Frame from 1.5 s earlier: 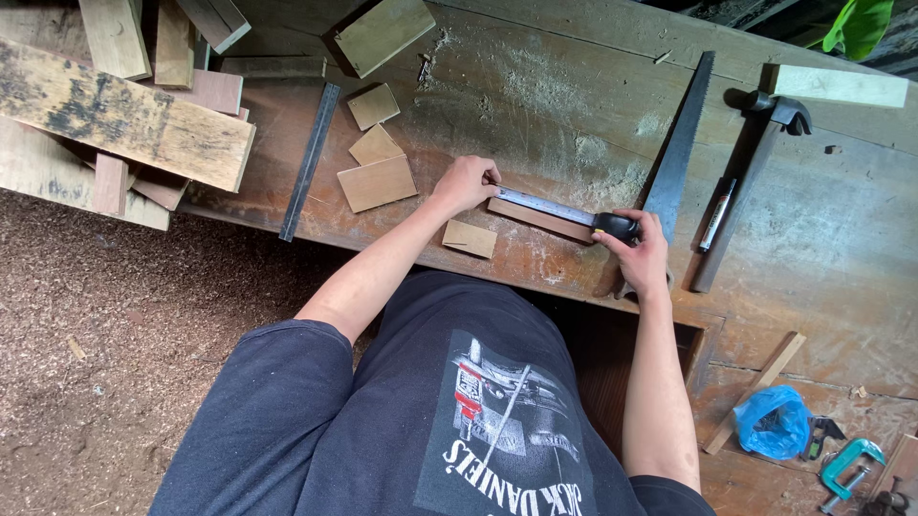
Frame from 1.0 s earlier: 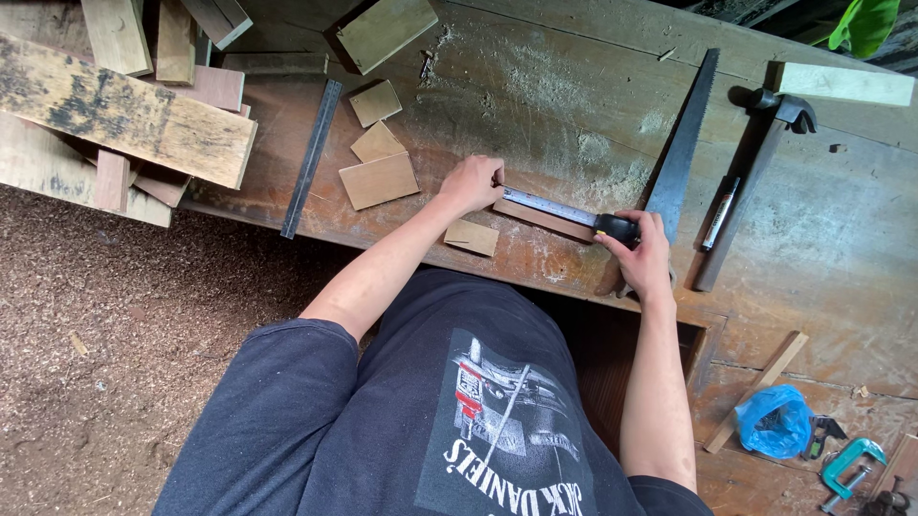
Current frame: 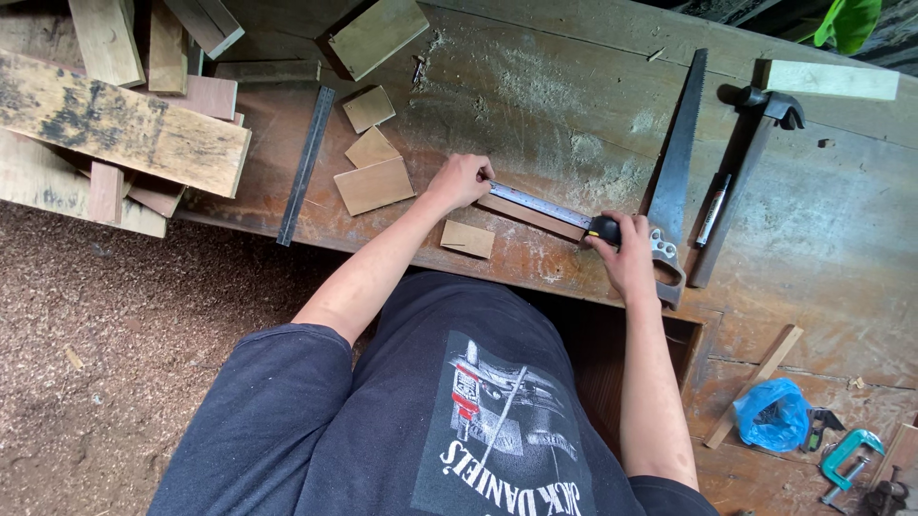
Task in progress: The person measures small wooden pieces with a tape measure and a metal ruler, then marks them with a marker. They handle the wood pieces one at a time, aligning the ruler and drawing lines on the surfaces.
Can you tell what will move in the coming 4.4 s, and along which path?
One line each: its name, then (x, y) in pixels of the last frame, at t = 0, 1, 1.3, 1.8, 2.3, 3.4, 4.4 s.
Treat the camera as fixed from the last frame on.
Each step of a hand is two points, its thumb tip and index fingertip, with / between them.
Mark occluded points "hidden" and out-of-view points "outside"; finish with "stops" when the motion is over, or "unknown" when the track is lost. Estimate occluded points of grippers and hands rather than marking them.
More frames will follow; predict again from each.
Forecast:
black and yellow tape measure: (604, 231) (617, 220) (614, 219) (612, 218) (616, 218) (638, 227) (576, 197)
left hand: (485, 184)/(489, 177) (495, 172)/(499, 163) (497, 166)/(502, 158) (492, 171)/(497, 162) (497, 171)/(506, 169) (514, 177)/(515, 173) (490, 190)/(491, 177)
right hand: (588, 239)/(607, 213) (605, 232)/(623, 203) (604, 229)/(622, 201) (603, 230)/(620, 201) (606, 230)/(619, 200) (623, 238)/(638, 209) (563, 215)/(572, 181)

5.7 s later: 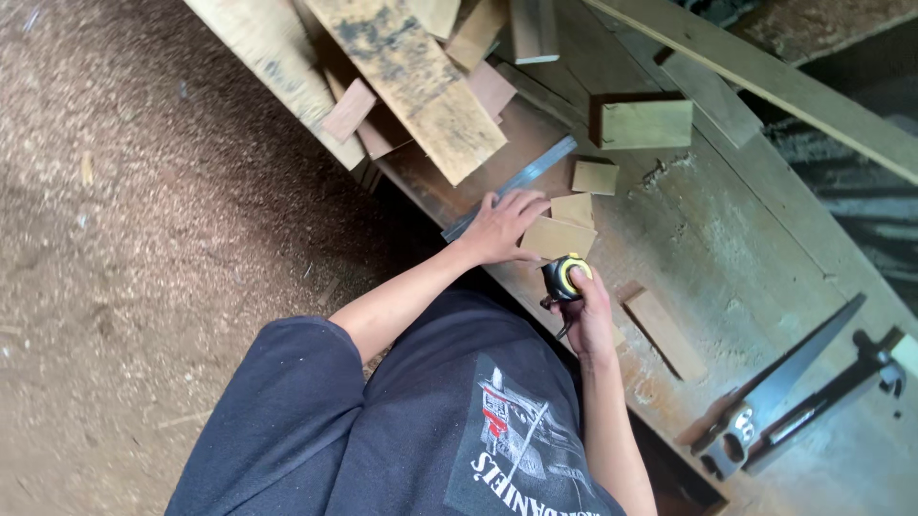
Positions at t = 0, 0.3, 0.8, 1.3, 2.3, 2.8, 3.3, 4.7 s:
black and yellow tape measure: (565, 278) (583, 278) (620, 285) (670, 354) (764, 330) stops
long reddish wood strip: (664, 334) (664, 334) (664, 334) (664, 334) (664, 334) (664, 334) (664, 334) (687, 320)
hand saw: (776, 384) (776, 384) (776, 384) (776, 384) (776, 384) (776, 384) (775, 370) (717, 403)
wide rectangular wood piece: (556, 238) (551, 223) (548, 207) (557, 209) (614, 249) (630, 255) (644, 274) (645, 257)
left hand: (532, 261)/(543, 205) (531, 249)/(541, 203) (540, 224)/(533, 211) (539, 233)/(552, 184) (603, 276)/(609, 230) (610, 281)/(636, 233) (625, 297)/(660, 251) (665, 329)/(662, 294)
right hand: (577, 271)/(565, 263) (581, 285)/(596, 269) (615, 284)/(624, 279) (668, 349)/(674, 343) (730, 326)/(767, 314) (736, 374)/(779, 374) (679, 438)/(736, 426) (679, 437)/(689, 431)

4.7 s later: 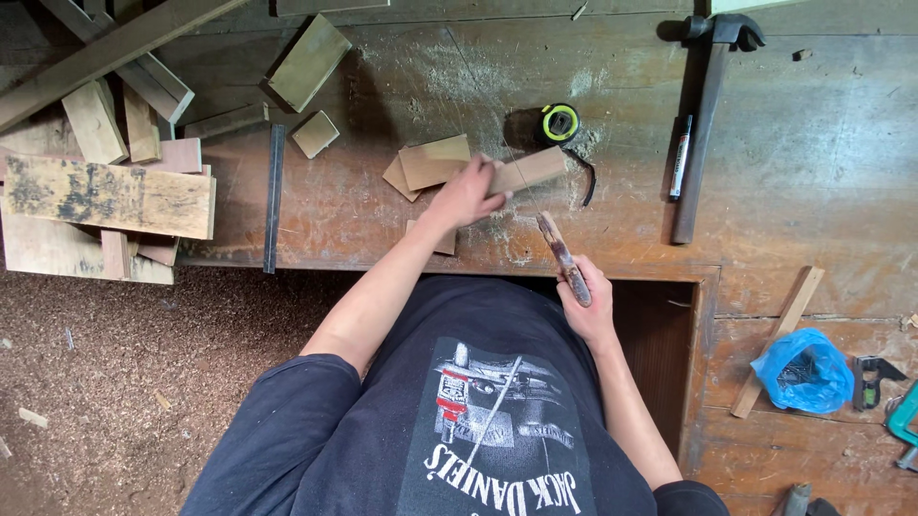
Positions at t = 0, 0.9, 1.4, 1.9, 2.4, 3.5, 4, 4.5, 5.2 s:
long reddish wood strip: (516, 173) (445, 159) (366, 169) (367, 185) (361, 190) (354, 187) (349, 197) stops
hand saw: (548, 229) (497, 162) (495, 140) (506, 137) (489, 136) stops
wide rectangular wood piece: (435, 161) (401, 167) (384, 170) (383, 187) (378, 192) (369, 190) (343, 197) (355, 196) (351, 193)
square wood piece: (400, 178) (400, 178) (400, 178) (400, 178) (400, 178) (400, 178) (420, 186) (298, 232) (298, 232)
small rectangular wood piece with a slit: (438, 239) (438, 239) (438, 239) (438, 239) (438, 236) (416, 179) (436, 187) (402, 196) (388, 207)
left hand: (509, 196)/(491, 170) (447, 189)/(435, 140) (383, 193)/(346, 156) (375, 209)/(349, 168) (370, 215)/(342, 175) (371, 207)/(328, 161) (432, 219)/(421, 164) (357, 219)/(311, 182) (357, 219)/(330, 196)
right hand: (562, 280)/(560, 269) (536, 266)/(537, 255) (528, 255)/(524, 226) (542, 247)/(538, 222) (436, 254)/(432, 220) (429, 196)/(415, 165) (450, 201)/(437, 170) (424, 203)/(399, 179) (411, 218)/(388, 199)

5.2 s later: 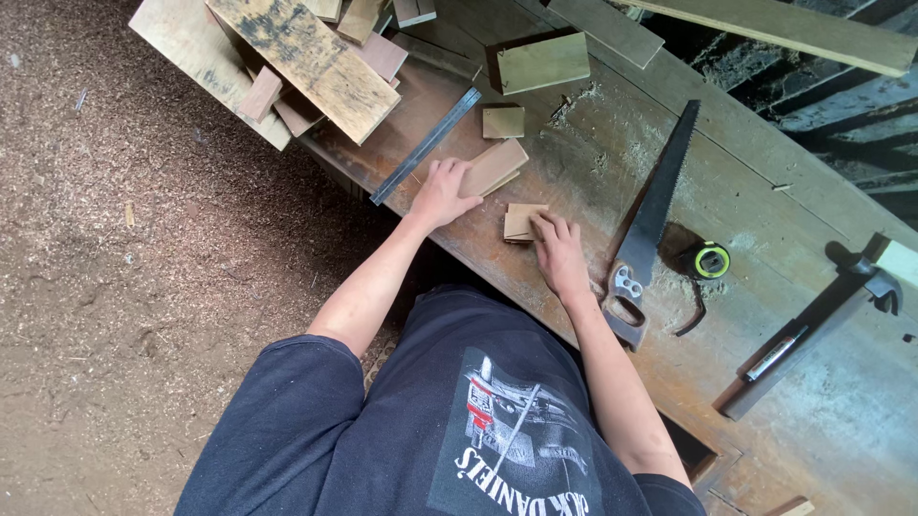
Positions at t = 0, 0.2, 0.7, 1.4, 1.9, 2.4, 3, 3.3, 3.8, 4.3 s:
long reddish wood strip: (480, 171) (485, 162) (490, 163) (511, 171) (578, 210) (580, 222) (580, 210) (579, 207) (586, 205) (598, 213)
hand saw: (648, 226) (648, 226) (648, 226) (648, 226) (658, 228) (653, 257) (598, 217) (606, 222) (606, 222) (620, 229)
wide rectangular wood piece: (499, 182) (502, 162) (509, 175) (497, 177) stops
square wood piece: (519, 235) (519, 235) (537, 218) (574, 230) stops
small rectangular wood piece with a slit: (525, 219) (521, 217) (547, 200) (569, 208) hidden hidden hidden hidden hidden hidden
left hand: (478, 204)/(467, 164) (484, 189)/(473, 159) (481, 197)/(477, 155) (494, 194)/(506, 154) (554, 222)/(584, 191) (558, 231)/(588, 204) (568, 226)/(593, 195) (563, 219)/(587, 192) (576, 220)/(596, 197) (587, 227)/(617, 206)
right hand: (538, 243)/(535, 215) (533, 240)/(531, 211) (542, 230)/(554, 196) (581, 239)/(616, 211) (614, 357)/(638, 325) (615, 335)/(626, 332) (562, 323)/(567, 320) (563, 323)/(568, 319) (564, 322)/(568, 320) (552, 323)/(561, 321)

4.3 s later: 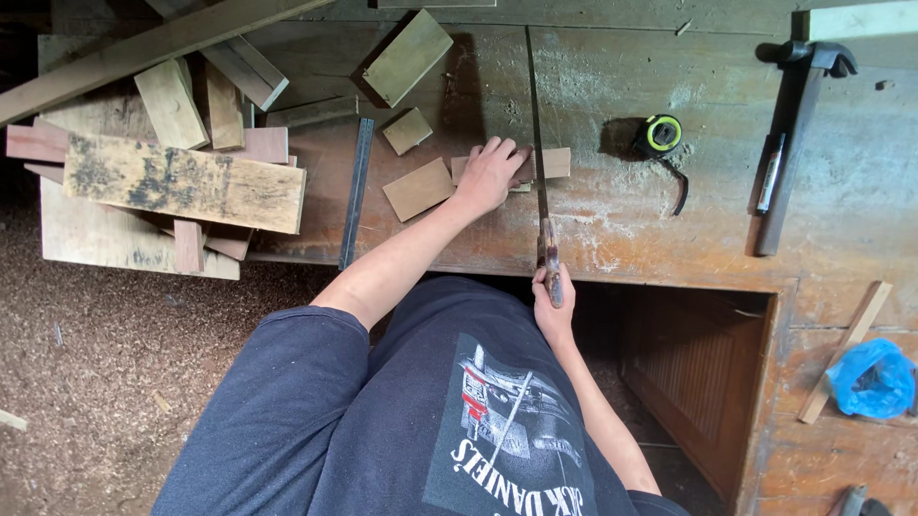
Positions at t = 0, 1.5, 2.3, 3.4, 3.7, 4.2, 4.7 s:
hand saw: (541, 169) (602, 147) (602, 144) (616, 150) stops
metal ruler: (356, 193) (356, 193) (356, 193) (364, 182) (367, 184) (369, 186) (377, 189)
left hand: (514, 185)/(525, 151) (510, 188)/(518, 150) (508, 193)/(514, 147) (387, 183)/(364, 165) (378, 186)/(361, 167) (381, 184)/(363, 174) (389, 184)/(368, 172)
right hand: (536, 284)/(540, 278) (597, 265)/(598, 242) (593, 263)/(596, 240) (507, 190)/(490, 153) (507, 190)/(488, 157) (508, 192)/(492, 156) (513, 190)/(496, 157)

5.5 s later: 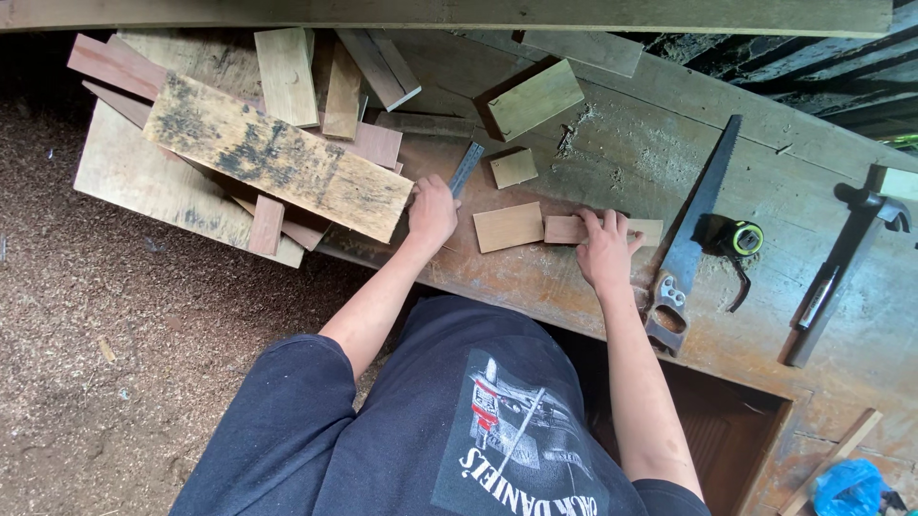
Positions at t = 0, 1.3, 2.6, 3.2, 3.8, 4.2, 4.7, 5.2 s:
metal ruler: (443, 204) (488, 186) (617, 256) (618, 250) (619, 247) (619, 247) (621, 248) (645, 264)
left hand: (458, 203)/(437, 186) (495, 178)/(488, 173) (591, 244)/(613, 214) stops
right hand: (584, 249)/(582, 213) (574, 241)/(604, 209) (615, 304)/(598, 313) (618, 295)/(602, 308) (618, 294)/(600, 306) (618, 294)/(600, 306) (619, 295)/(601, 308) (640, 309)/(624, 322)

